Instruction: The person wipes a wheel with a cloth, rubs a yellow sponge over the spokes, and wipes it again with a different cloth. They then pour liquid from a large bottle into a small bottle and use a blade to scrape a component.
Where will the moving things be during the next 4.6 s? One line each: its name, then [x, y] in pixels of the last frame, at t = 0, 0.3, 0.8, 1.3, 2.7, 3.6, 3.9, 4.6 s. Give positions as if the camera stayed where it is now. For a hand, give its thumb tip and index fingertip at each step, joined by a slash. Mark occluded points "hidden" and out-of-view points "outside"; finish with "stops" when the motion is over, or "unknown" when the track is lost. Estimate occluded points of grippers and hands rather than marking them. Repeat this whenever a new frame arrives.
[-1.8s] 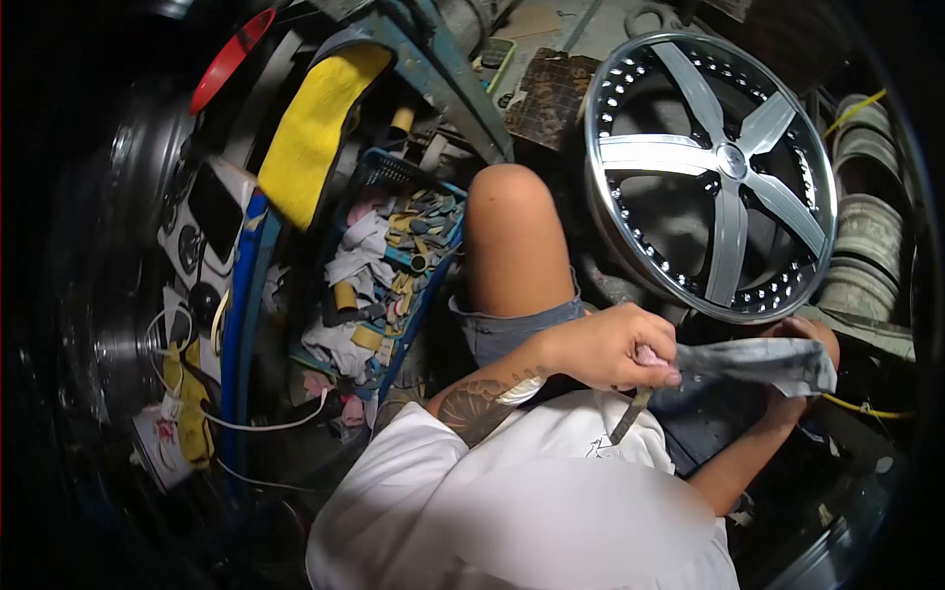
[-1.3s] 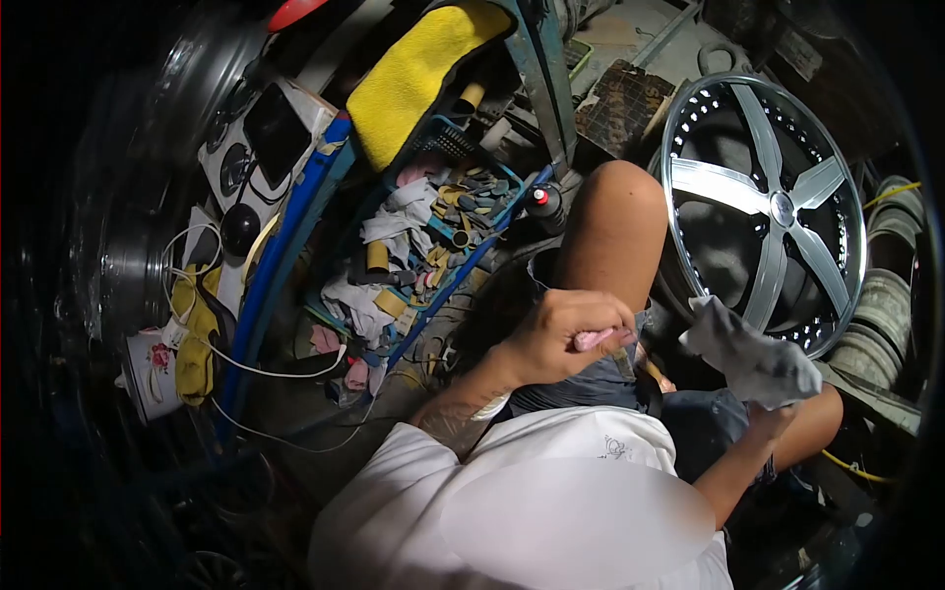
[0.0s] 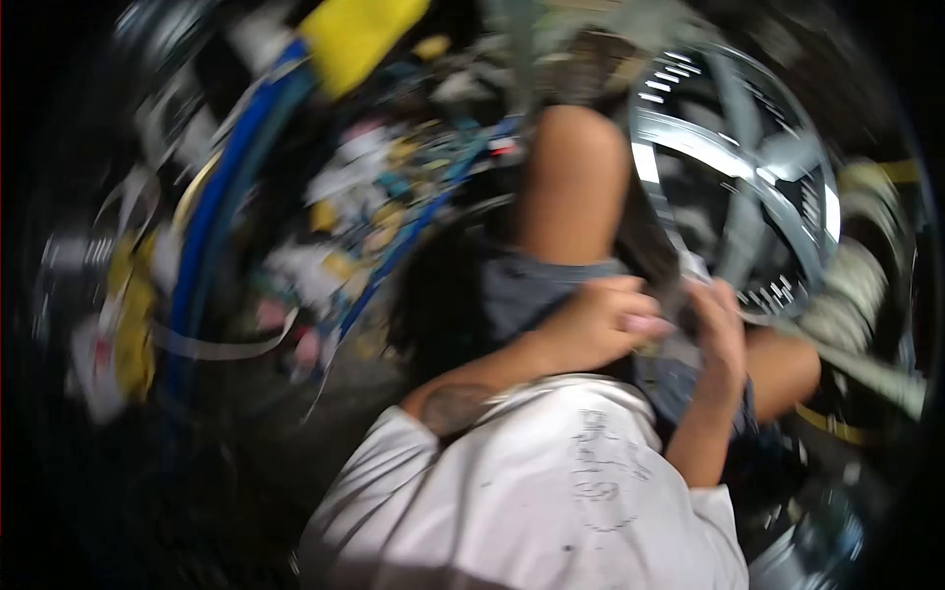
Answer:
grey-white rag: [682, 317] [681, 300] [723, 320] [702, 287] [692, 148] [670, 137] [669, 132] [682, 116]
small pink rag: [638, 322] [621, 307] [678, 333] [677, 329] [733, 295] [730, 291] hidden hidden
thin metal blade: hidden [654, 346] [691, 365] [694, 351] hidden hidden hidden hidden
left hand: [657, 335]/[639, 331] [662, 273]/[642, 292] [707, 282]/[684, 307] [709, 266]/[689, 293] [730, 299]/[732, 284] [728, 296]/[724, 281] [729, 283]/[728, 270] [735, 274]/[729, 261]
right hand: [690, 282]/[679, 285] [739, 296]/[698, 304] [725, 365]/[735, 292] [680, 344]/[675, 314] [707, 170]/[687, 147] [680, 156]/[666, 139] [680, 150]/[666, 133] [693, 135]/[680, 120]

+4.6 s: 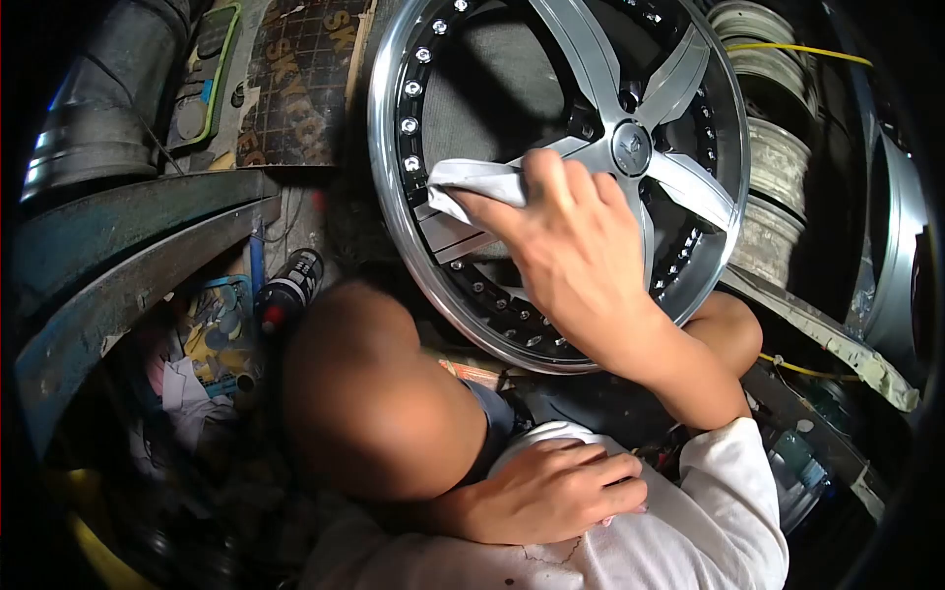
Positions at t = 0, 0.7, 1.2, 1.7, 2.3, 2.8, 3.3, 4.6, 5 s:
grey-white rag: [477, 184] [503, 217] [521, 204] [553, 145] [528, 205] [522, 202] [506, 197] [520, 217] [548, 181]
left hand: [620, 516]/[614, 498] [618, 493]/[621, 482] [618, 487]/[623, 472] [630, 482]/[638, 463] [636, 471]/[633, 455] [634, 474]/[634, 458] [632, 483]/[630, 468] [625, 486]/[629, 471] [623, 487]/[626, 473]
right hand: [513, 225]/[475, 193] [540, 240]/[498, 214] [559, 225]/[514, 204] [586, 179]/[542, 152] [563, 228]/[518, 205] [570, 245]/[518, 194] [543, 250]/[497, 196] [557, 277]/[513, 211] [578, 247]/[540, 168]

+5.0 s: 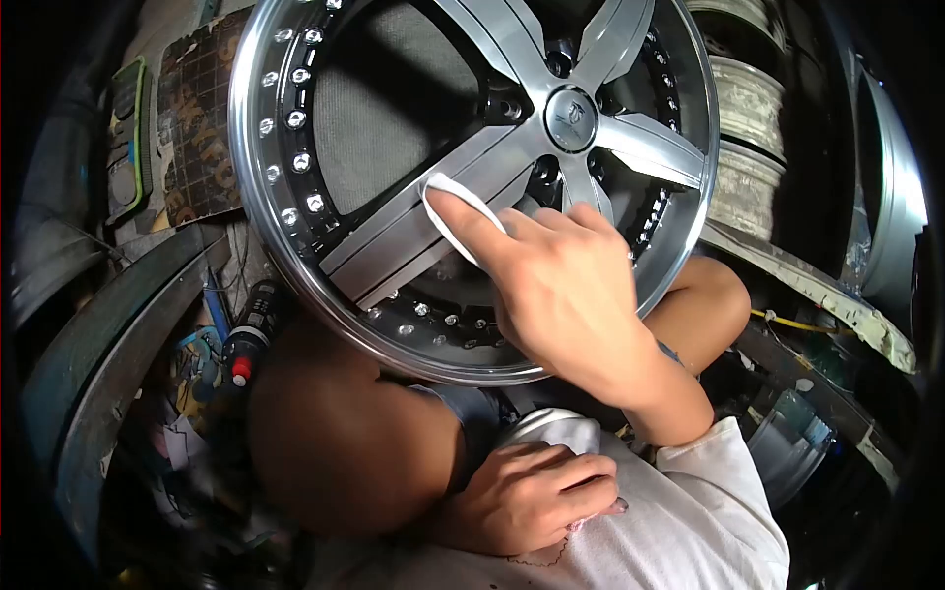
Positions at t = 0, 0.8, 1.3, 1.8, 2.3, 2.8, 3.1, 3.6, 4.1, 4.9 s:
grey-white rag: [461, 196] [479, 189] [503, 163] [520, 152] [517, 102] [480, 206] [581, 112] [660, 417] outside hidden
small pink rag: [588, 521] [586, 512] [587, 512] [589, 519] [585, 520] [586, 538] [587, 515] [595, 477] outside outside
thin metal blade: hidden hidden hidden hidden hidden hidden hidden [602, 501] outside outside
left hand: [595, 508]/[597, 497] [605, 508]/[597, 488] [605, 503]/[599, 483] [604, 517]/[603, 495] [607, 515]/[601, 495] [599, 538]/[592, 517] [604, 503]/[597, 494] [623, 468]/[608, 472] outside outside
right hand: [512, 265]/[445, 185] [520, 245]/[466, 178] [548, 203]/[482, 158] [559, 220]/[508, 157] [558, 170]/[504, 102] [520, 257]/[456, 207] [589, 191]/[553, 84] [639, 431]/[649, 390] [545, 575]/[509, 579] outside

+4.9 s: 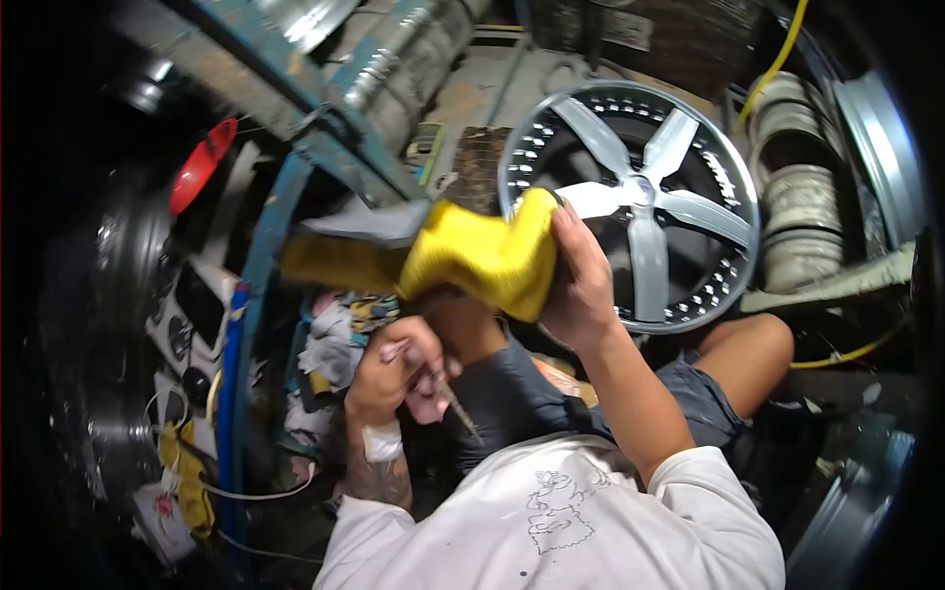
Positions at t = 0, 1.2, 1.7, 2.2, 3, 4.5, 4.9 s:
yellow and grey microfiber cloth: [458, 254] [628, 164] [678, 160] [716, 220] [715, 230] [625, 178] [600, 193]
small pink rag: [418, 386] [661, 273] [667, 239] [690, 310] [676, 300] [648, 233] [622, 250]
thin metal blade: [458, 409] [593, 300] hidden hidden hidden hidden hidden
left hand: [415, 346]/[431, 367] [663, 276]/[653, 283] [674, 239]/[660, 228] [692, 316]/[703, 307] [681, 302]/[671, 295] [642, 231]/[645, 230] [621, 244]/[615, 250]
right hand: [560, 215]/[520, 195] [596, 202]/[587, 183] [723, 175]/[712, 174] [737, 237]/[748, 198] [749, 247]/[741, 239] [648, 203]/[632, 176] [606, 217]/[592, 202]

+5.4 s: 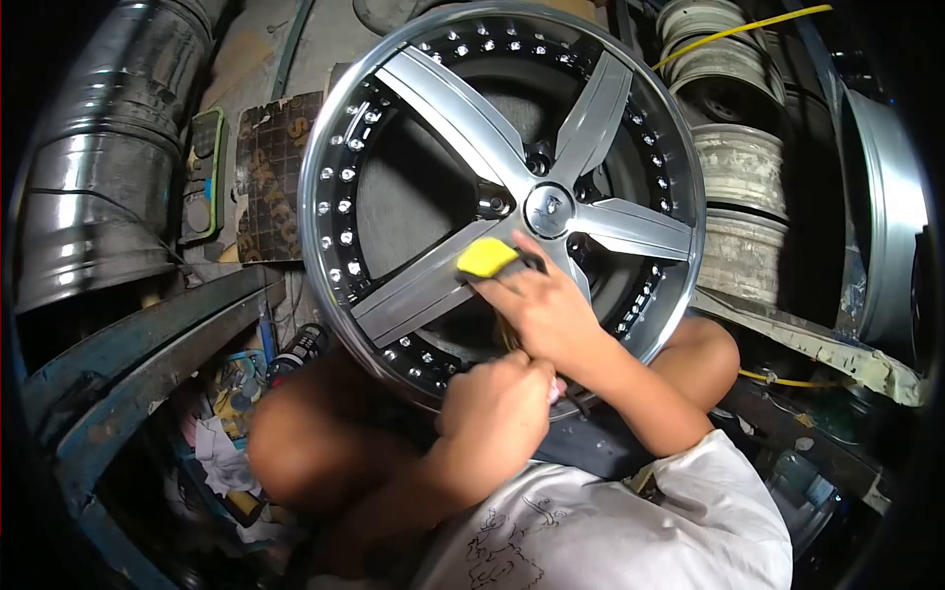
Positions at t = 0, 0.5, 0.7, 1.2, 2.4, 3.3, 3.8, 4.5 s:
yellow and grey microfiber cloth: [495, 263] [481, 242] [478, 235] [605, 302] [583, 316] [496, 292] [498, 276] [491, 267]
small pink rag: [557, 388] [579, 402] [589, 408] [614, 423] [614, 413] [575, 429] [578, 426] [579, 417]
left hand: [544, 387]/[536, 388] [538, 380]/[530, 378] [535, 385]/[528, 383] [613, 418]/[603, 410] [614, 412]/[610, 406] [581, 435]/[564, 436] [584, 429]/[568, 432] [585, 425]/[574, 422]
right hand: [503, 306]/[474, 278] [492, 289]/[462, 256] [492, 279]/[458, 248] [654, 305]/[658, 224] [576, 301]/[547, 272] [524, 325]/[501, 297] [529, 313]/[505, 286] [514, 298]/[490, 272]

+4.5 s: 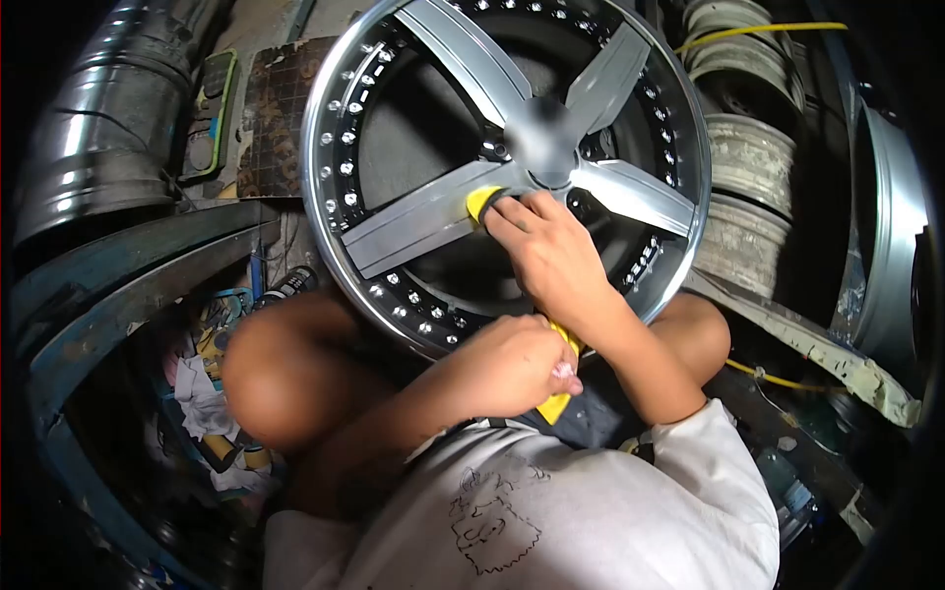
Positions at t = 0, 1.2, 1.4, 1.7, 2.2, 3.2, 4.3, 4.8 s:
yellow and grey microfiber cloth: [489, 205] [462, 223] [455, 223] [451, 226] [477, 237] [479, 189] [479, 202] [480, 187]
small pink rag: [564, 372] [545, 396] [541, 396] [544, 400] [544, 418] [548, 376] [549, 381] [558, 379]
left hand: [570, 379]/[559, 377] [553, 399]/[530, 404] [552, 401]/[531, 401] [544, 399]/[535, 404] [545, 417]/[538, 422] [551, 377]/[546, 382] [556, 383]/[547, 382] [570, 384]/[551, 381]
right hand: [509, 239]/[487, 210] [478, 260]/[457, 224] [479, 262]/[454, 223] [468, 265]/[451, 233] [495, 286]/[474, 245] [505, 236]/[482, 201] [500, 238]/[481, 212] [504, 228]/[482, 196]

